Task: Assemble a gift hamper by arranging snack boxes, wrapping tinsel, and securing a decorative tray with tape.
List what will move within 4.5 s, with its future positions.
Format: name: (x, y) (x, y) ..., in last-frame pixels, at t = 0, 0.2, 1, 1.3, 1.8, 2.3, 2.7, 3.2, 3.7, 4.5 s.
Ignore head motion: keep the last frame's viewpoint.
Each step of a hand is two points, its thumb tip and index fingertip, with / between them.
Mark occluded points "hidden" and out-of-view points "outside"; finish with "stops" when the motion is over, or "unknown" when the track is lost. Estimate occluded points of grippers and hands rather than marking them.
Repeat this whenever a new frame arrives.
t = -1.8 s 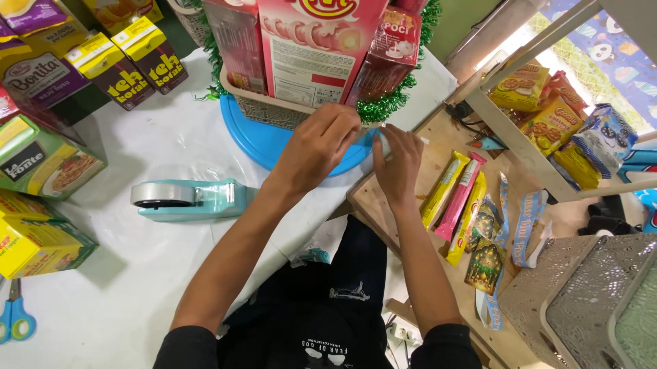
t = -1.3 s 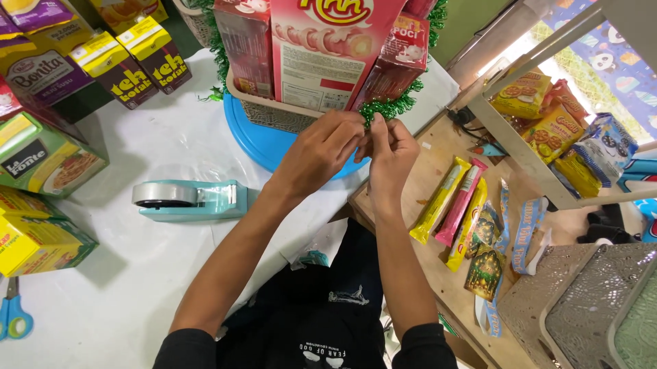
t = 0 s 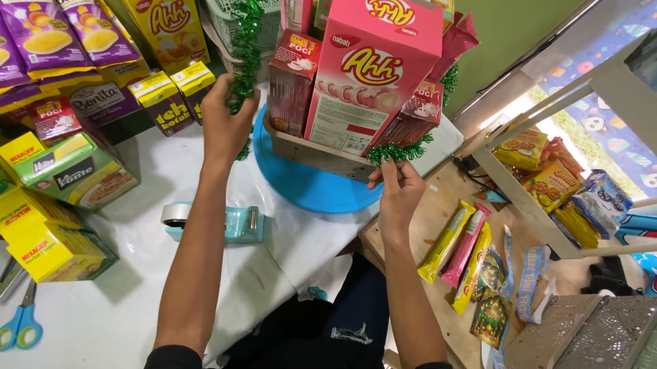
green tinsel garland: (395, 152) (395, 153) (321, 145) (338, 152) (366, 149) (367, 148) (368, 149) (372, 152) (385, 148) (383, 149)
left hand: (253, 93)/(248, 79) (233, 103)/(227, 84) (320, 160)/(331, 151) (347, 164)/(348, 164) (360, 160)/(361, 154) (365, 159)/(363, 164) (363, 156)/(362, 169) (366, 154)/(366, 171) (367, 154)/(371, 155) (371, 155)/(373, 154)
right hand: (385, 156)/(376, 171) (385, 155)/(377, 171) (383, 157)/(376, 173) (379, 157)/(374, 174) (376, 156)/(379, 179) (378, 160)/(382, 182) (379, 163)/(388, 187) (371, 182)/(380, 179) (401, 163)/(403, 165) (401, 167)/(403, 167)

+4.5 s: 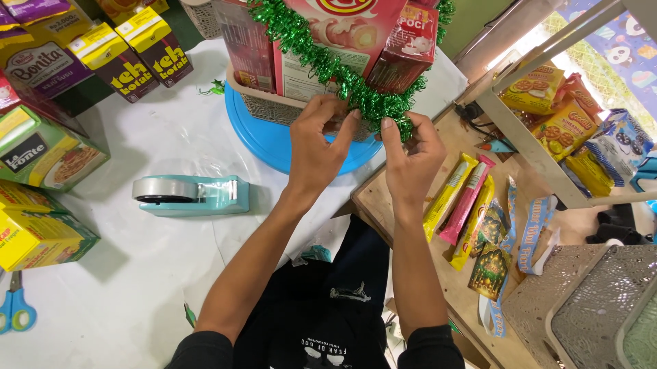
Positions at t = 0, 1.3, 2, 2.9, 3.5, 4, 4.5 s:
left hand: (352, 108)/(356, 107) (366, 112)/(363, 111) (368, 109)/(365, 112) (363, 111)/(361, 113) (362, 110)/(359, 116) stops
right hand: (389, 120)/(392, 121) (376, 125)/(378, 118) (370, 118)/(371, 125) (378, 108)/(380, 124) (386, 104)/(384, 119) (374, 115)/(386, 131) (377, 115)/(387, 129)

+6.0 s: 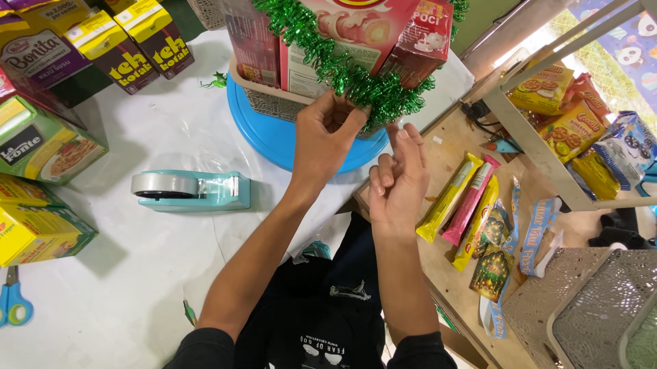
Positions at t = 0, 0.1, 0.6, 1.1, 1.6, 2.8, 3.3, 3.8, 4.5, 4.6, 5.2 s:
beige hamper basket filled with snacks: (334, 55) (334, 55) (334, 55) (334, 55) (337, 53) (352, 62) (341, 58) (331, 64) (322, 60) (319, 60) (330, 48)
green tinsel garland: (372, 92) (372, 92) (373, 95) (373, 95) (362, 99) (326, 106) (331, 95) (324, 92) (322, 87) (319, 84) (315, 12)
left hand: (365, 106)/(365, 108) (368, 109)/(364, 111) (307, 98)/(316, 105) (299, 157)/(297, 150) (292, 153)/(287, 147) (271, 177)/(279, 165) (262, 159)/(264, 136) (250, 154)/(244, 115) (250, 154)/(248, 122) (249, 154)/(248, 123) (250, 150)/(242, 114)
right hand: (399, 134)/(405, 126) (419, 140)/(421, 138) (438, 126)/(438, 122) (394, 130)/(394, 119) (379, 139)/(381, 137) (331, 181)/(333, 178) (383, 151)/(380, 147) (381, 136)/(379, 117) (366, 146)/(370, 134) (360, 150)/(366, 138) (340, 170)/(339, 161)

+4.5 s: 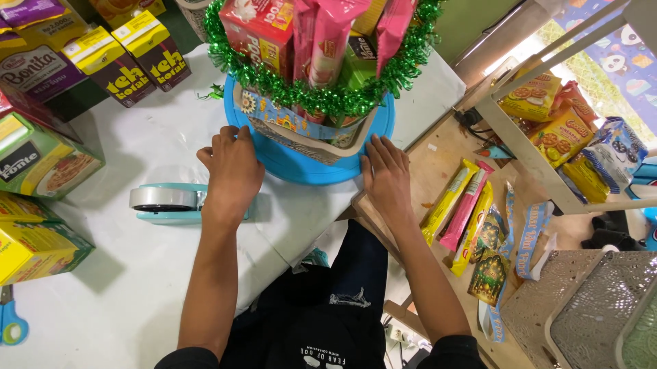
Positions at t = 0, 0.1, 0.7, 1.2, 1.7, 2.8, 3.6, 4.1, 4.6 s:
beige hamper basket filled with snacks: (318, 74) (315, 73) (326, 62) (330, 62) (328, 61) (325, 72) (327, 71) (326, 64) (325, 64)
green tinsel garland: (318, 99) (315, 97) (310, 27) (330, 3) (331, 6) (324, 22) (332, 29) (333, 34) (332, 36)
left hand: (247, 165)/(245, 134) (246, 165)/(245, 134) (248, 161)/(239, 126) (251, 150)/(229, 115) (245, 147)/(221, 114) (240, 155)/(221, 126) (232, 151)/(220, 127) (234, 163)/(238, 133) (179, 34)/(234, 36)
right hand: (362, 155)/(366, 143) (357, 159)/(362, 148) (338, 180)/(337, 171) (390, 140)/(403, 128) (392, 128)/(397, 117) (381, 136)/(393, 122) (392, 137)/(398, 126) (392, 139)/(391, 130) (429, 95)/(415, 78)

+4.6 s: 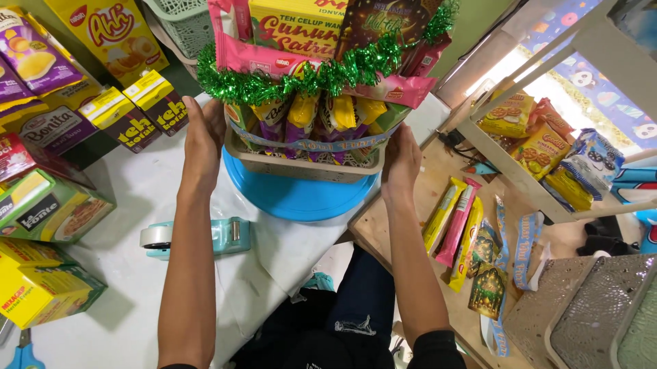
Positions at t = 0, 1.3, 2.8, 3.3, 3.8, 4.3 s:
beige hamper basket filled with snacks: (313, 103) (315, 101) (410, 30) (412, 17) (387, 26) (373, 19)
green tinsel garland: (318, 78) (318, 76) hidden hidden (395, 0) (380, 0)
left hand: (185, 96)/(231, 88) (228, 102)/(240, 94) outside outside outside outside
right hand: (408, 124)/(395, 110) (389, 122)/(381, 120) (481, 51)/(480, 51) (464, 44)/(463, 43) (436, 48)/(434, 52) (419, 39)/(415, 43)

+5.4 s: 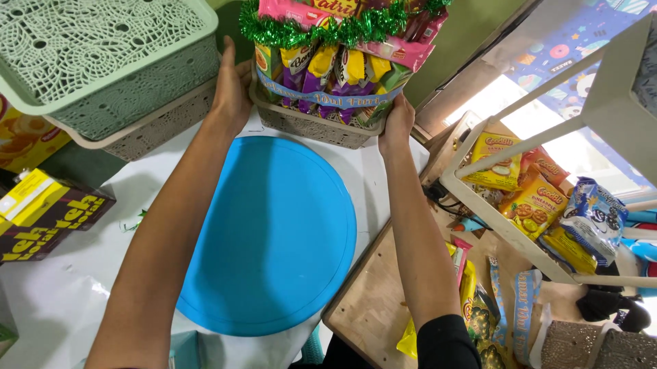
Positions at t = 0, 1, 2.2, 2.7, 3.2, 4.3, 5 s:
beige hamper basket filled with snacks: (328, 72) (328, 63) (318, 111) stops
round blue turntable: (255, 235) (255, 235) (248, 234) (257, 233) (258, 239) (258, 247) (257, 251)
left hand: (225, 41)/(272, 55) (226, 36)/(261, 48) (156, 265)/(134, 234) (167, 280)/(142, 242) (176, 300)/(146, 258) (173, 308)/(136, 260) (183, 318)/(173, 267)
right hand: (394, 90)/(380, 85) (391, 97)/(375, 93) (350, 229)/(353, 209) (349, 241)/(360, 217) (356, 239)/(359, 220) (351, 241)/(356, 223) (348, 242)/(356, 221)

